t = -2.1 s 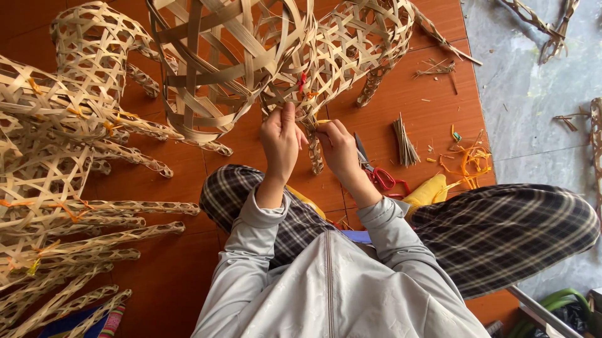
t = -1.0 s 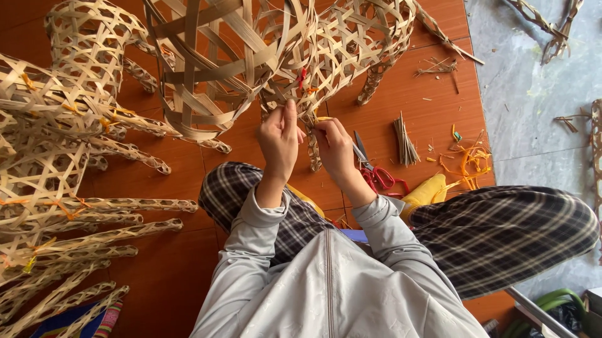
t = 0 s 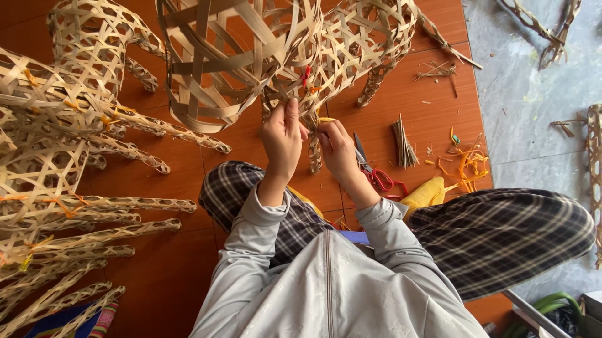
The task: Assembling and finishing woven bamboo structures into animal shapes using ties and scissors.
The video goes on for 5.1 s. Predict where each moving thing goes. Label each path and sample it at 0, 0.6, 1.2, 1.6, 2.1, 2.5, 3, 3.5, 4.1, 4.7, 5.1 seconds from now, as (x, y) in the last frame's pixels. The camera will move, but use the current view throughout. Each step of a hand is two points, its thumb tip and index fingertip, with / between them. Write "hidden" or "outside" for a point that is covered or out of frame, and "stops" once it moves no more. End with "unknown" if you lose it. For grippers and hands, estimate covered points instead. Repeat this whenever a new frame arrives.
woven bamboo animal with red ties: (320, 52) (322, 50) (323, 50) (325, 52) (327, 52) (324, 52) (328, 60) (329, 61) (327, 60) (334, 74) (332, 69)
left hand: (294, 100)/(303, 114) (295, 100)/(304, 117) (296, 100)/(305, 116) (295, 97)/(308, 112) (296, 98)/(309, 111) (296, 101)/(309, 118) (298, 100)/(310, 108) (300, 101)/(308, 116) (306, 127)/(298, 126) (302, 124)/(290, 127) (302, 122)/(292, 112)
right hand: (321, 131)/(321, 126) (318, 132)/(319, 129) (322, 127)/(322, 124) (322, 128)/(321, 124) (323, 127)/(322, 123) (322, 127)/(323, 124) (323, 125)/(328, 121) (321, 130)/(326, 125) (310, 136)/(318, 118) (379, 115)/(397, 102) (375, 116)/(402, 97)

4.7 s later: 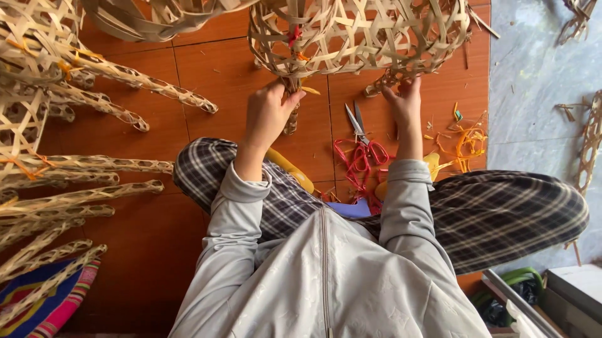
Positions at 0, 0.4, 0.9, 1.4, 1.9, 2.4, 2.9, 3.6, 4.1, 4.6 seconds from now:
woven bamboo animal with red ties: (343, 33) (341, 27) (340, 33) (307, 55) (321, 43) (340, 33) (340, 4) stops
orange plastic tie strip: hidden hidden hidden hidden hidden hidden (453, 125) (340, 120) (392, 114) (335, 66)
left hand: (304, 90)/(290, 92) (305, 88)/(294, 76) (305, 85)/(296, 80) (308, 81)/(295, 78) (307, 84)/(294, 74) (304, 93)/(293, 72) (299, 113)/(282, 116) (329, 116)/(331, 88) (312, 121)/(309, 123) (274, 75)/(272, 74)
right hand: (384, 86)/(404, 72) (378, 86)/(409, 66) (392, 95)/(402, 86) (381, 124)/(383, 123) (382, 117)/(383, 118) (393, 96)/(395, 97) (433, 123)/(448, 122) (340, 101)/(335, 98) (312, 130)/(313, 105) (353, 77)/(354, 78)

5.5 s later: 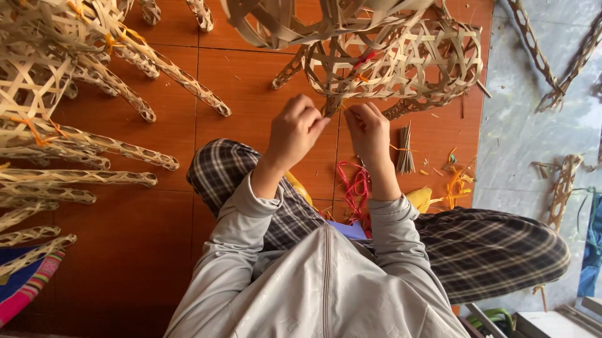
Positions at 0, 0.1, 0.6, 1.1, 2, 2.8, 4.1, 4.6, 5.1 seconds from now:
woven bamboo animal with red ties: (388, 58) (388, 58) (387, 54) (386, 50) (364, 54) (365, 57) (368, 61) (371, 61) (372, 51)
orange plastic tie strip: (340, 107) (341, 113) (343, 110) (327, 165) (321, 154) (324, 160) (398, 122) (344, 145) (333, 110)
left hand: (329, 120)/(316, 122) (339, 128)/(328, 128) (337, 120)/(340, 112) (340, 117)/(331, 116) (310, 113)/(303, 115) (326, 122)/(314, 125) (329, 121)/(325, 99) (328, 124)/(325, 111) (335, 137)/(329, 115)
right hand: (348, 111)/(350, 109) (344, 112)/(346, 110) (343, 126)/(343, 121) (343, 120)/(347, 119) (341, 108)/(340, 103) (341, 117)/(343, 113) (332, 126)/(333, 111) (329, 118)/(327, 117) (340, 123)/(340, 123)

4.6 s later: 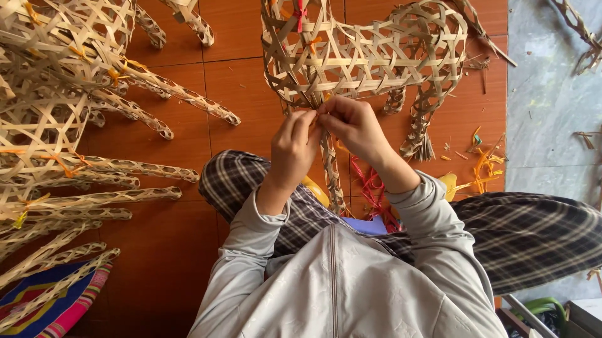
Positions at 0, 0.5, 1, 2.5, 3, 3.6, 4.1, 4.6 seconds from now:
woven bamboo animal with red ties: (354, 56) (355, 46) (357, 47) (372, 54) (381, 55) stops
red-handled scissors: (374, 156) (374, 156) (374, 156) (375, 171) (377, 186) (320, 132) (347, 140) (394, 161)
orange plastic tie strip: (339, 143) (325, 109) (339, 55) (351, 94) (322, 131) (308, 115) (322, 126) (335, 136)
left hand: (320, 123)/(314, 111) (329, 136)/(321, 114) (330, 110)/(327, 90) (337, 102)/(332, 90) (307, 110)/(303, 110) (309, 121)/(305, 121) (314, 147)/(307, 142) (330, 146)/(319, 162)
right hand: (321, 118)/(319, 117) (332, 121)/(334, 122) (409, 114)/(436, 85) (381, 184)/(381, 163) (385, 196)/(383, 185) (338, 137)/(331, 139) (350, 156)/(344, 141) (346, 173)/(338, 154)

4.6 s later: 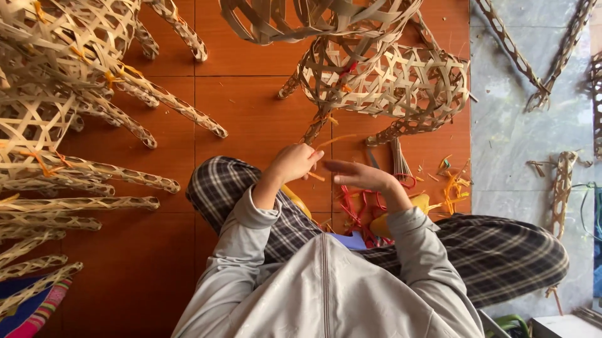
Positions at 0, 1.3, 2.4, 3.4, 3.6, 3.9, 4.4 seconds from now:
woven bamboo animal with red ties: (378, 75) (374, 54) (358, 85) (364, 77) (361, 62) (363, 46) (360, 40)
orange plastic tie strip: (327, 144) hidden hidden (395, 88) hidden hidden hidden
left hand: (322, 152)/(311, 169) (317, 93)/(312, 83) (312, 94)/(313, 81) (321, 92)/(320, 83) (334, 98)/(332, 89) (335, 88)/(329, 75) (336, 88)/(335, 76)
right hand: (336, 180)/(328, 162) (370, 107)/(361, 102) (368, 98)/(371, 88) (374, 93)/(383, 85) (377, 92)/(389, 74) (340, 121)/(357, 101) (329, 125)/(336, 121)

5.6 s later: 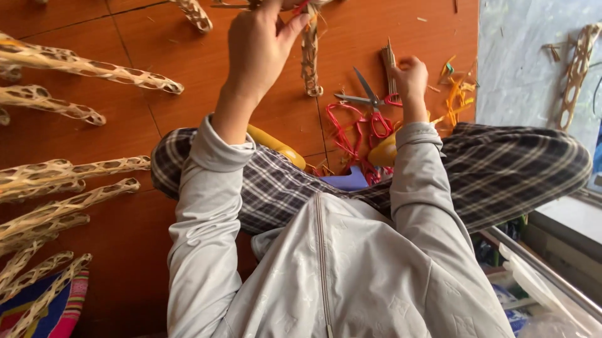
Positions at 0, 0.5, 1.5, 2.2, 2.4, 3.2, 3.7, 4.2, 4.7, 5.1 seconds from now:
woven bamboo animal with red ties: (296, 8) outside (250, 0) stops
bundle of thin bamboo sticks: (390, 68) (393, 63) (392, 73) (374, 83) (386, 67) (373, 68) (379, 63) (365, 68) (366, 55) (366, 55)
orange plastic tie strip: hidden hidden (416, 54) (404, 55) (403, 58) (406, 46) (414, 71) (395, 98) (398, 106) (322, 74)
single thin bamboo stick: hidden hidden hidden hidden hidden hidden hidden hidden (388, 95) (302, 60)
left hand: (307, 13)/(294, 3) (303, 20)/outside (279, 77)/(264, 80) (285, 89)/(272, 88) (284, 90)/(271, 89) (315, 97)/(298, 95) (385, 73)/(389, 64) (368, 55)/(376, 59) (366, 86)/(355, 96) (273, 66)/(261, 49)
right hand: (392, 67)/(400, 60) (396, 85)/(397, 83) (408, 60)/(410, 58) (394, 64)/(397, 56) (400, 64)/(403, 56) (398, 61)/(402, 59) (406, 84)/(403, 85) (388, 115)/(389, 99) (386, 123)/(382, 123) (319, 89)/(314, 86)

